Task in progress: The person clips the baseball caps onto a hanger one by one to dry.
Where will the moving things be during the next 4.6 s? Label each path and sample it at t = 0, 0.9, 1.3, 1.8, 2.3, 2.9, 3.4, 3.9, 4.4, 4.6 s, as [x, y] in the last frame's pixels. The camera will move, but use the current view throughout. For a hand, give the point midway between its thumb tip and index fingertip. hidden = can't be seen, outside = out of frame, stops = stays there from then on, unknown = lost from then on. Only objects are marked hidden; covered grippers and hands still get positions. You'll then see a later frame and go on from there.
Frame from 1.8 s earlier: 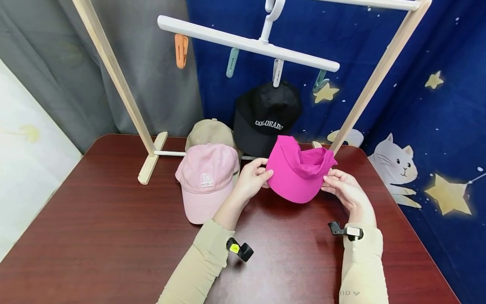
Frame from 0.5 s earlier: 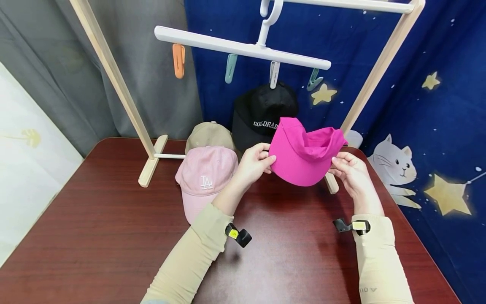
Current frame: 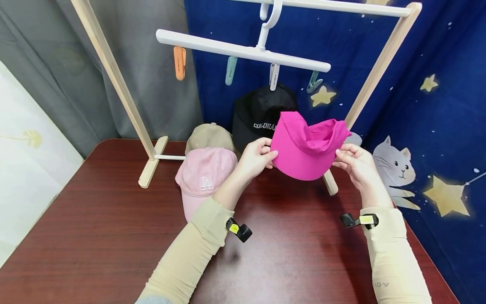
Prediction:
magenta baseball cap: [308, 146] [309, 138] [309, 136] [309, 135] [309, 135] [307, 134] stops
right hand: [333, 150] [335, 137] [336, 134] [335, 133] [335, 133] [341, 119] [341, 99] [326, 86] [318, 86] [318, 86]

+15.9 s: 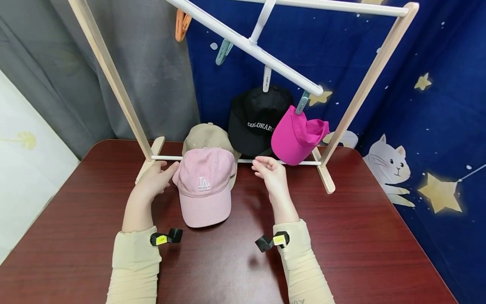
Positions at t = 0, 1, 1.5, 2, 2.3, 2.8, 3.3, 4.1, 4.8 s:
light pink LA baseball cap: [204, 186] [204, 186] [204, 186] [203, 186] [204, 186] [206, 186] [206, 185] [207, 180] [209, 175]
left hand: [166, 163] [177, 181] [177, 182] [178, 182] [179, 181] [180, 178] [179, 176] [178, 170] [181, 168]
right hand: [251, 161] [229, 186] [226, 188] [225, 189] [225, 188] [225, 188] [224, 186] [226, 182] [229, 177]

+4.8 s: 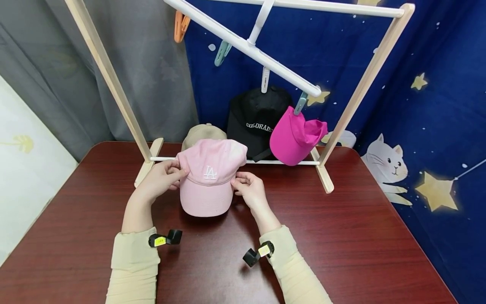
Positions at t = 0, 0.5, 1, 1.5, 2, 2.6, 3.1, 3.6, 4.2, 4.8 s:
light pink LA baseball cap: [209, 177] [209, 173] [211, 171] [213, 167] [213, 165] [215, 165] [215, 161] [215, 150] [213, 137] [208, 126]
left hand: [181, 170] [179, 166] [183, 167] [183, 162] [183, 158] [186, 158] [185, 155] [182, 147] [181, 134] [175, 122]
right hand: [228, 178] [229, 176] [231, 173] [233, 171] [234, 170] [236, 169] [237, 161] [237, 151] [235, 137] [230, 126]

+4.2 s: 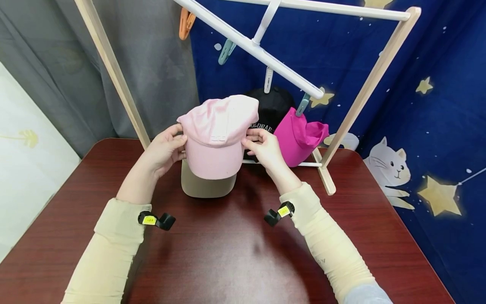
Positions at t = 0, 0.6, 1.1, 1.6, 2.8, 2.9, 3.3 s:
light pink LA baseball cap: [217, 136] [212, 125] [211, 119] [209, 114] [205, 118] stops
left hand: [186, 132] [181, 121] [178, 115] [177, 109] [174, 110] stops
right hand: [239, 136] [235, 125] [234, 119] [232, 114] [239, 83] [238, 78] [231, 65]

